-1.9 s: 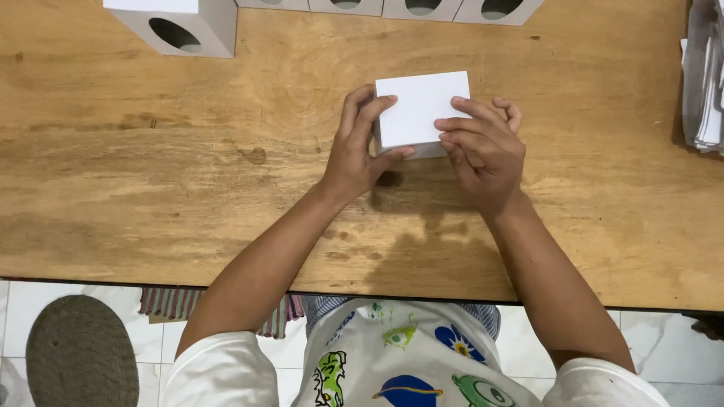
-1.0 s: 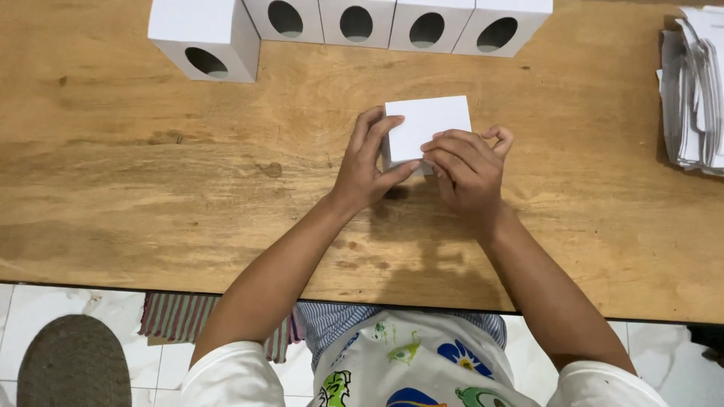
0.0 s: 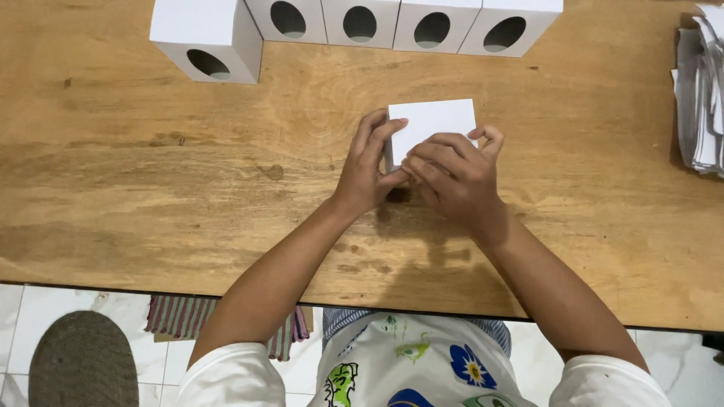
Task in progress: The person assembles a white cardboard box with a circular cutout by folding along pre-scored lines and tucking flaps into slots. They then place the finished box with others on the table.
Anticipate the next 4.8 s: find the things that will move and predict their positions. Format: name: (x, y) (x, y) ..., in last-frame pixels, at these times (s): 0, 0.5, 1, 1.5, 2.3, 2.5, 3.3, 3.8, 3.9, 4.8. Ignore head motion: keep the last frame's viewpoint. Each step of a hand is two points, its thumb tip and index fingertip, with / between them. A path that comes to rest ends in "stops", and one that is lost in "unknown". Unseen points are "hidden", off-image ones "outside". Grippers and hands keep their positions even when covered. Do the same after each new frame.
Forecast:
white cardboard box with oval cutout: (431, 135) (431, 134) (433, 136) (445, 143) (442, 142) (443, 142) (441, 140) (439, 129) (436, 132) (367, 111)
left hand: (420, 170)/(404, 122) (423, 167)/(406, 121) (422, 173)/(404, 116) (426, 183)/(408, 116) (425, 177)/(425, 139) (424, 176)/(430, 148) (416, 173)/(422, 148) (412, 161)/(407, 149) (416, 167)/(413, 161) (357, 131)/(327, 106)
right hand: (411, 165)/(404, 158) (461, 154)/(463, 153) (457, 160)/(464, 150) (469, 158)/(474, 150) (470, 164)/(466, 157) (471, 166)/(466, 158) (465, 159)/(463, 157) (436, 190)/(460, 131) (432, 188)/(457, 131) (389, 153)/(400, 114)

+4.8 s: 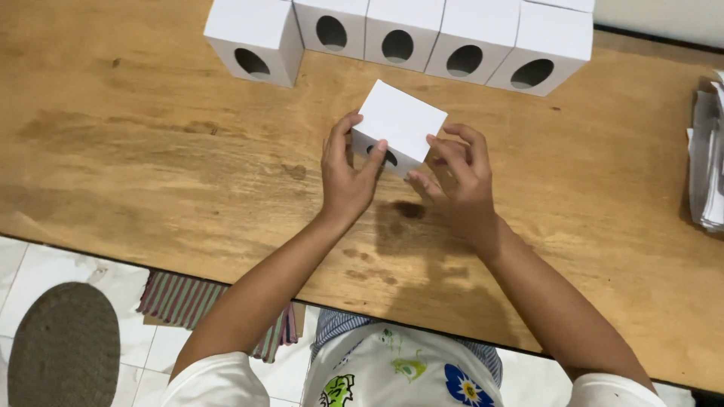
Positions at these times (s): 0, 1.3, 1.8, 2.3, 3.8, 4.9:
white cardboard box with oval cutout: (398, 128) (314, 45) (344, 47) stops
white cardboard box blank with oval cutout: outside outside outside outside outside (600, 194)
left hand: (388, 145)/(363, 119) (314, 91)/(305, 67) (328, 106)/(326, 101) (463, 158)/(460, 134) (703, 247)/outside (606, 173)/(625, 156)
right hand: (415, 170)/(432, 135) (346, 67)/(345, 49) (352, 80)/(361, 42) (459, 147)/(461, 125) outside (602, 234)/(610, 222)

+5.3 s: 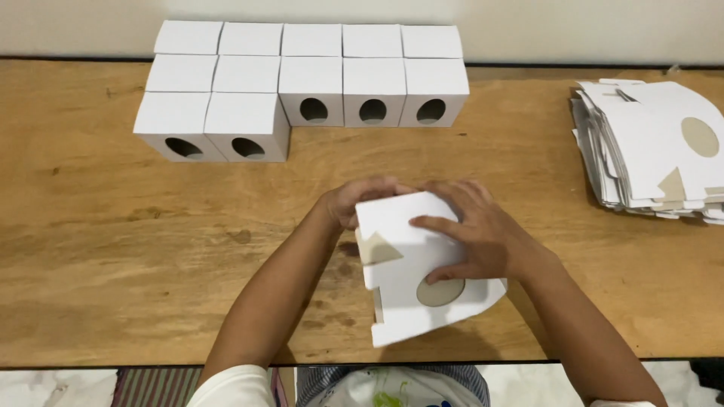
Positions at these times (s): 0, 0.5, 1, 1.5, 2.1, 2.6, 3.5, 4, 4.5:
white cardboard box blank with oval cutout: (428, 266) (396, 218) (379, 214) (387, 228) (391, 224) (389, 215) (401, 193) stops
left hand: (396, 178)/(422, 197) (385, 247)/(365, 165) (369, 219)/(348, 177) (371, 200)/(321, 168) (408, 199)/(408, 171) (412, 197)/(402, 160) (373, 171)/(351, 176) (368, 171)/(347, 178) (375, 174)/(354, 181)
right hand: (425, 281)/(413, 221) (399, 208)/(417, 158) (381, 215)/(415, 148) (388, 215)/(403, 154) (411, 204)/(420, 206) (410, 200)/(416, 196) (434, 168)/(436, 165) (424, 172)/(430, 164) (423, 174)/(430, 170)

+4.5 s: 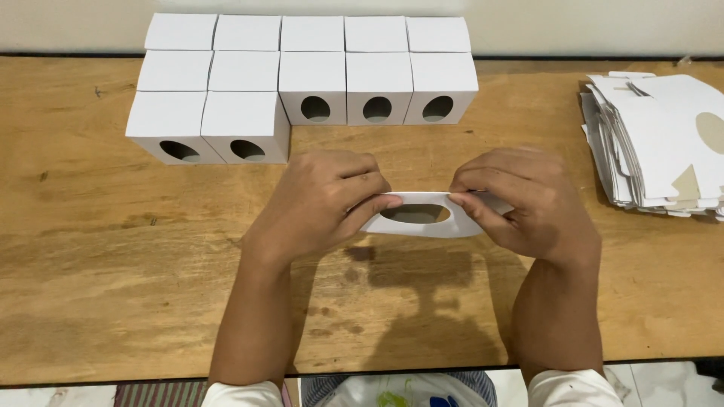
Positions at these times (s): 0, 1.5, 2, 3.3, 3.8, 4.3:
white cardboard box blank with oval cutout: (422, 213) (418, 215) (418, 215) (417, 220) (414, 221) (411, 223)
left hand: (401, 194)/(378, 199) (410, 196)/(386, 197) (411, 196)/(387, 196) (409, 201)/(393, 200) stops
right hand: (448, 194)/(456, 190) (433, 192)/(437, 190) (429, 194)/(433, 188) (420, 196)/(427, 193) (413, 195)/(419, 194) (409, 194)/(415, 192)

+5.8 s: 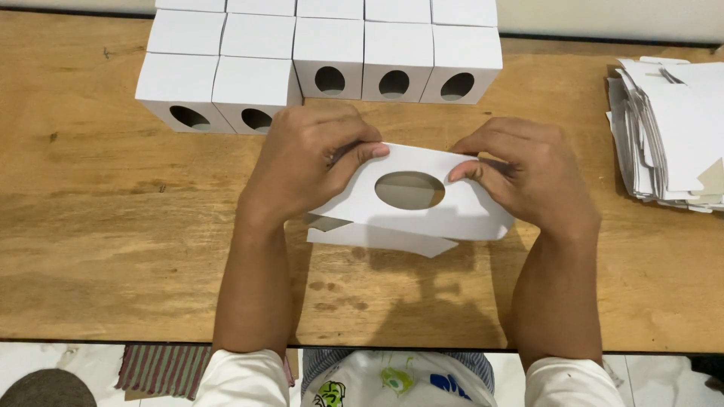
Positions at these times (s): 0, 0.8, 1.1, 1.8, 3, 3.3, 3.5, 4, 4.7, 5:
white cardboard box blank with oval cutout: (409, 198) (451, 160) (421, 193) (422, 181) (428, 166) (429, 162) (432, 163) (429, 165) (426, 174) (417, 175)
left hand: (391, 145)/(375, 148) (394, 172)/(408, 156) (386, 181)/(367, 180) (400, 183)/(386, 164) (411, 165)/(391, 156) (411, 163)/(389, 156) (415, 166)/(401, 157) (419, 173)/(402, 160) (416, 171)/(401, 158) (413, 169)/(395, 156)
right hand: (445, 167)/(456, 158) (506, 112)/(493, 110) (537, 136)/(524, 125) (479, 154)/(505, 129) (484, 142)/(536, 107) (482, 144)/(547, 117) (482, 139)/(544, 130) (475, 138)/(536, 145) (457, 148)/(459, 152) (439, 153)/(450, 159)

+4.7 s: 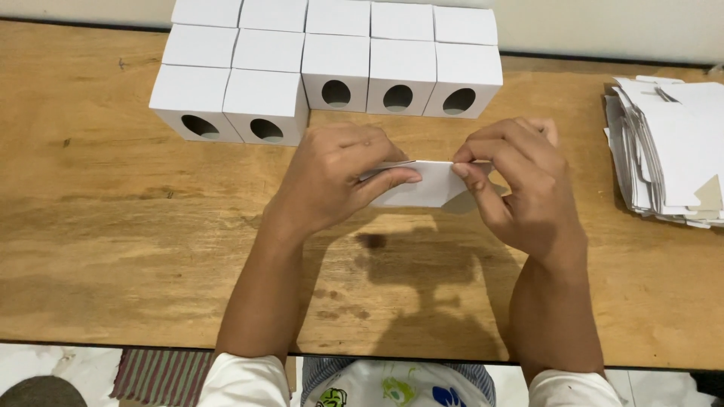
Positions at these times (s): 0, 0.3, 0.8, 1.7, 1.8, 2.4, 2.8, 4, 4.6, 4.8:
white cardboard box blank with oval cutout: (430, 184) (421, 185) (426, 190) (424, 191) (423, 193) (430, 194) (434, 192) (469, 91) (474, 123) (488, 170)
left hand: (420, 181)/(406, 169) (418, 179)/(401, 167) (427, 186)/(409, 177) (423, 184)/(405, 176) (420, 186)/(406, 177) (418, 183)/(399, 174) (410, 175)/(390, 164) (389, 138)/(321, 34) (414, 210)/(352, 58) (416, 219)/(379, 85)
right hand: (460, 160)/(462, 164) (443, 165)/(453, 170) (436, 170)/(449, 173) (444, 178)/(452, 167) (451, 173)/(461, 172) (470, 168)/(485, 164) (469, 166)/(495, 144) (545, 134)/(593, 83) (487, 182)/(547, 78) (526, 235)/(630, 114)

